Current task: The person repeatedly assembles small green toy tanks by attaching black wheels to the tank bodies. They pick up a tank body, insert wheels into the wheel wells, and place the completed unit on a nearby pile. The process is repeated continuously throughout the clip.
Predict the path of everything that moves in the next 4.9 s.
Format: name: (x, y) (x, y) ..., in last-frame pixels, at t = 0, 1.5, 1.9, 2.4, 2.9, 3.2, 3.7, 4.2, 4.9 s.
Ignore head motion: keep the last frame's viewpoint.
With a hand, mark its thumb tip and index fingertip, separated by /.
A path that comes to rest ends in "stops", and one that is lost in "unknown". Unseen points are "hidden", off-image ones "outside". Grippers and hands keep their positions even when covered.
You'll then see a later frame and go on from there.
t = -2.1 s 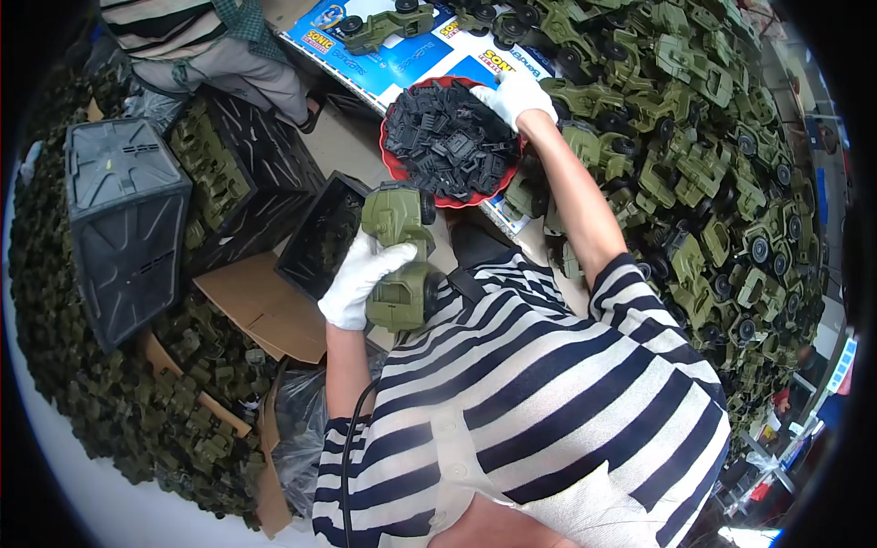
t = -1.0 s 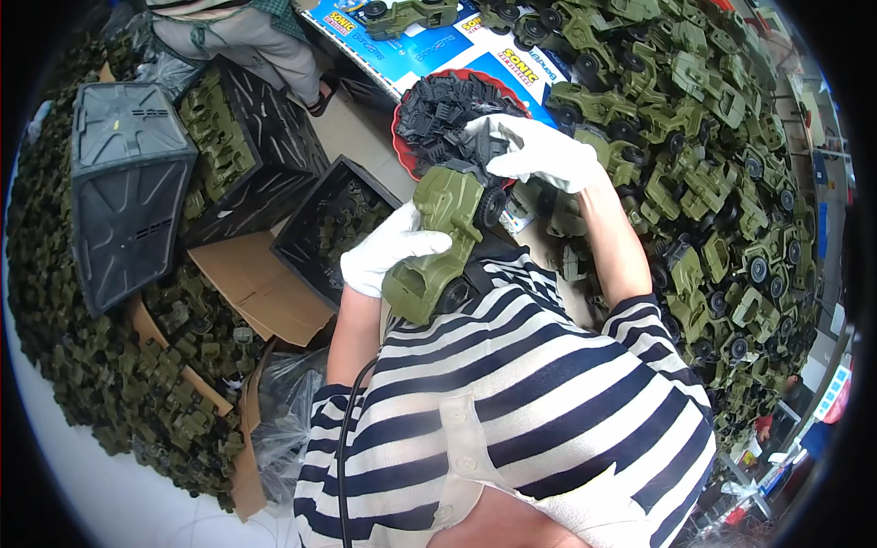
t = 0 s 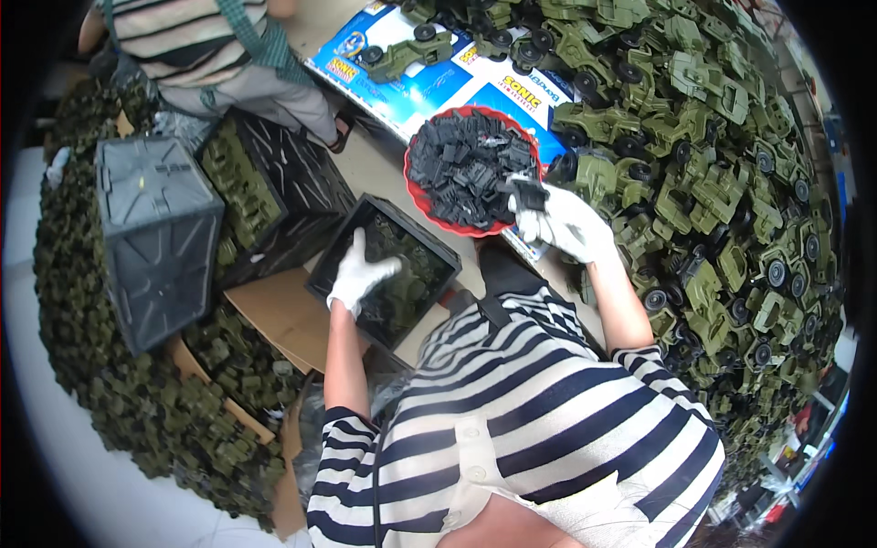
green toy jeep: (407, 53) (445, 287) (441, 308) (451, 305) (455, 307) (453, 303) (453, 300) (465, 285) (444, 310)
black plastic toy part: (526, 195) (418, 180) (455, 238) (456, 212) (466, 221) (464, 213) (466, 211) (452, 212) (408, 248)
left hand: (395, 266)/(358, 231) (459, 301)/(460, 256) (447, 323)/(447, 254) (465, 311)/(452, 242) (471, 307)/(462, 245) (468, 301)/(461, 244) (468, 296)/(462, 242) (474, 278)/(419, 210) (413, 269)/(392, 239)
right hand: (545, 204)/(511, 182) (429, 196)/(426, 157) (476, 261)/(447, 211) (486, 225)/(455, 200) (492, 227)/(460, 210) (493, 224)/(458, 203) (486, 224)/(460, 202) (469, 273)/(442, 206) (420, 258)/(408, 232)

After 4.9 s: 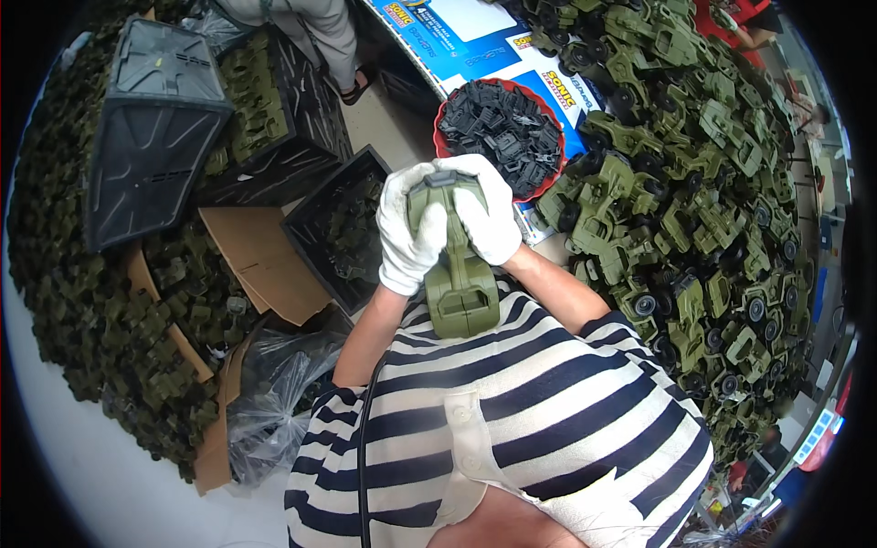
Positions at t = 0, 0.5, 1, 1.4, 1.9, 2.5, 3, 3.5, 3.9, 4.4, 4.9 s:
green toy jeep: (454, 256) (370, 253) hidden hidden hidden hidden hidden hidden hidden hidden hidden
green toy jeep: hidden hidden (675, 114) (686, 106) (432, 171) (427, 226) (479, 239) (478, 240) (473, 237) (472, 244) (422, 245)
black plastic toy part: hidden hidden hidden hidden hidden (539, 132) (527, 184) (513, 160) (512, 158) (478, 165) (410, 170)
left hand: (443, 199)/(425, 166) (382, 257)/(347, 243) (380, 135)/(364, 126) (453, 118)/(441, 99) (433, 164)/(424, 139) (448, 223)/(435, 172) (491, 257)/(501, 179) (499, 232)/(507, 188) (496, 228)/(501, 187) (471, 223)/(458, 153) (387, 192)/(391, 172)
right hand: (454, 190)/(445, 163) (395, 204)/(396, 174) (656, 116)/(682, 114) (671, 130)/(706, 118) (487, 215)/(479, 173) (540, 136)/(540, 130) (534, 180)/(517, 163) (530, 172)/(505, 152) (530, 170)/(501, 150) (482, 210)/(481, 151) (421, 200)/(427, 163)

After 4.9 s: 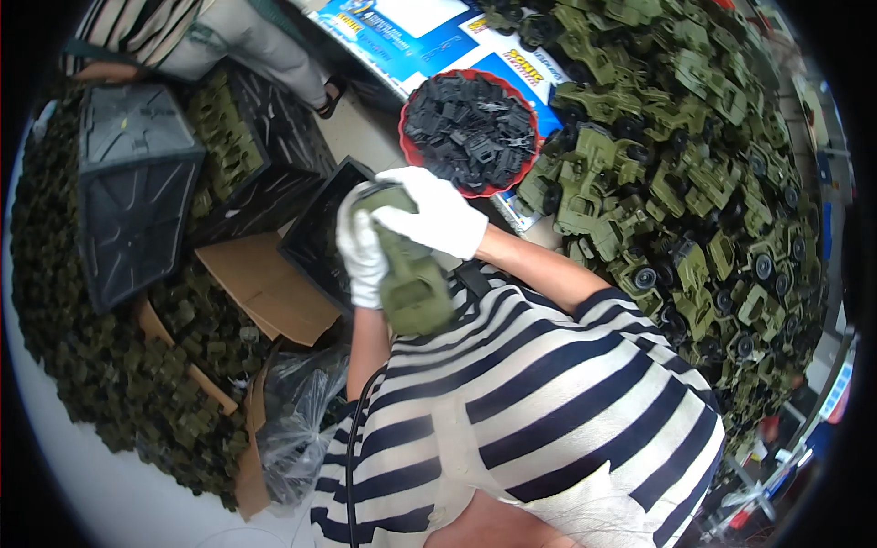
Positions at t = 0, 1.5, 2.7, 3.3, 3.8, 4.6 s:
green toy jeep: hidden outside (436, 227) (444, 251) (448, 247) (442, 256)
black plastic toy part: hidden hidden (513, 116) (445, 159) (447, 154) (414, 186)
left hand: (359, 212)/(361, 191) (625, 13)/outside (461, 238)/(421, 167) (455, 248)/(442, 187) (456, 240)/(440, 184) (417, 275)/(402, 168)
right hand: (392, 215)/(391, 177) (521, 114)/(537, 95) (507, 113)/(493, 98) (469, 159)/(444, 149) (476, 157)/(445, 147) (447, 228)/(424, 170)

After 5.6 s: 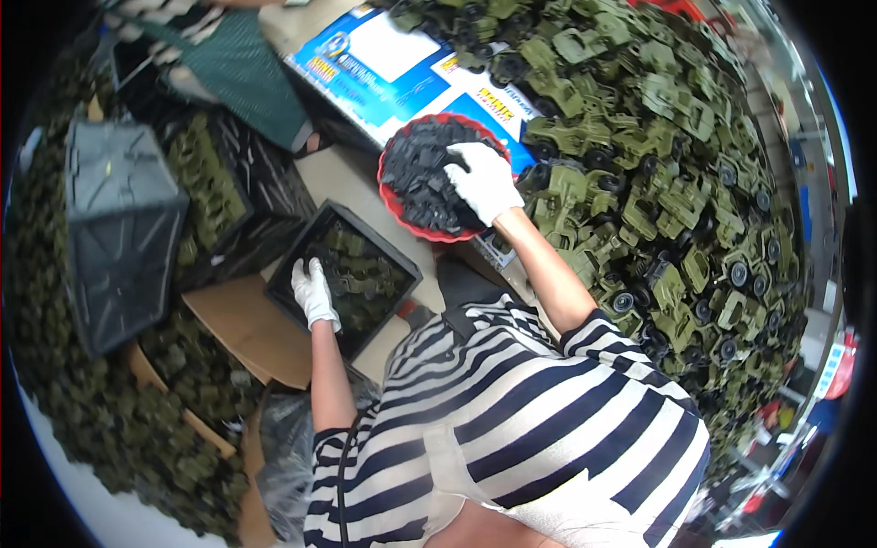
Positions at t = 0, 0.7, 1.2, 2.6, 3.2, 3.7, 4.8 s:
green toy jeep: hidden (534, 90) (508, 131) (431, 306) (439, 309) (443, 303) hidden
left hand: (315, 254)/(302, 255) (538, 80)/(553, 80) (490, 136)/(526, 118) (444, 297)/(435, 225) (451, 285)/(448, 236) (449, 295)/(406, 210) (330, 209)/(310, 204)
right hand: (449, 172)/(451, 152) (431, 171)/(434, 150) (523, 170)/(526, 127) (469, 231)/(440, 204) (480, 231)/(446, 206) (456, 222)/(428, 211) (410, 172)/(420, 150)

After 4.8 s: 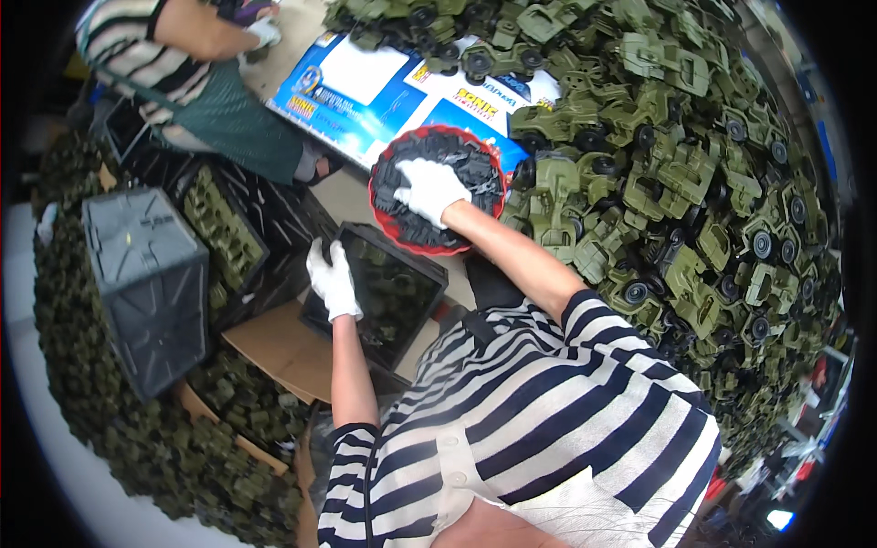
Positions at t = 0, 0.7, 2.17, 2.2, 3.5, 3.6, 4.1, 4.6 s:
green toy jeep: hidden (539, 19) (417, 311) (417, 313) (431, 322) (432, 317) (430, 319) (428, 324)
left hand: (336, 241)/(318, 238) (482, 76)/(496, 64) (429, 309)/(423, 254) (431, 312)/(424, 254) (443, 313)/(442, 269) (442, 309)/(441, 266) (439, 310)/(439, 271) (429, 316)/(438, 274)
right hand: (399, 193)/(406, 169) (446, 186)/(453, 158) (472, 247)/(443, 229) (475, 256)/(449, 238) (461, 240)/(434, 215) (458, 239)/(429, 214) stops

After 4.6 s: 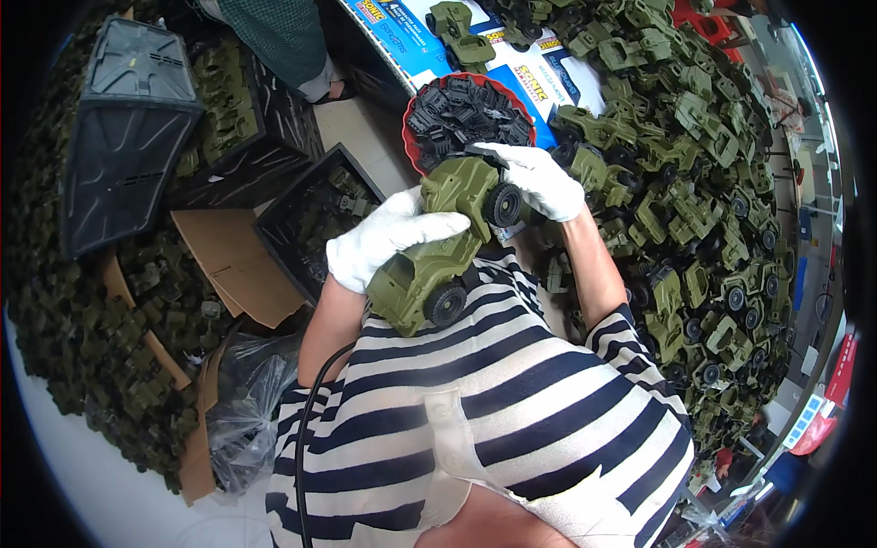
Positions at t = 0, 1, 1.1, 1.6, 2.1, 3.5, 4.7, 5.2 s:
green toy jeep: (436, 247) (450, 240) (448, 240) (424, 248) (340, 223) hidden hidden hidden
green toy jeep: (460, 37) (460, 37) (460, 37) (460, 37) (460, 37) (402, 202) (435, 233) (431, 235)
black plastic toy part: (480, 153) (453, 155) (447, 155) (407, 168) hidden hidden hidden hidden
black plastic toy part: hidden hidden hidden hidden hidden (484, 98) (470, 161) (487, 125)
left hand: (464, 226)/(474, 195) (452, 206)/(432, 143) (449, 207)/(428, 142) (390, 182)/(392, 169) (321, 190)/(310, 196) (411, 179)/(399, 159) (465, 241)/(466, 177) (447, 220)/(464, 183)
right hand: (500, 170)/(473, 149) (475, 157)/(452, 139) (465, 170)/(452, 138) (409, 184)/(407, 161) (471, 107)/(482, 93) (476, 87)/(489, 92) (481, 197)/(449, 151) (501, 145)/(468, 117)

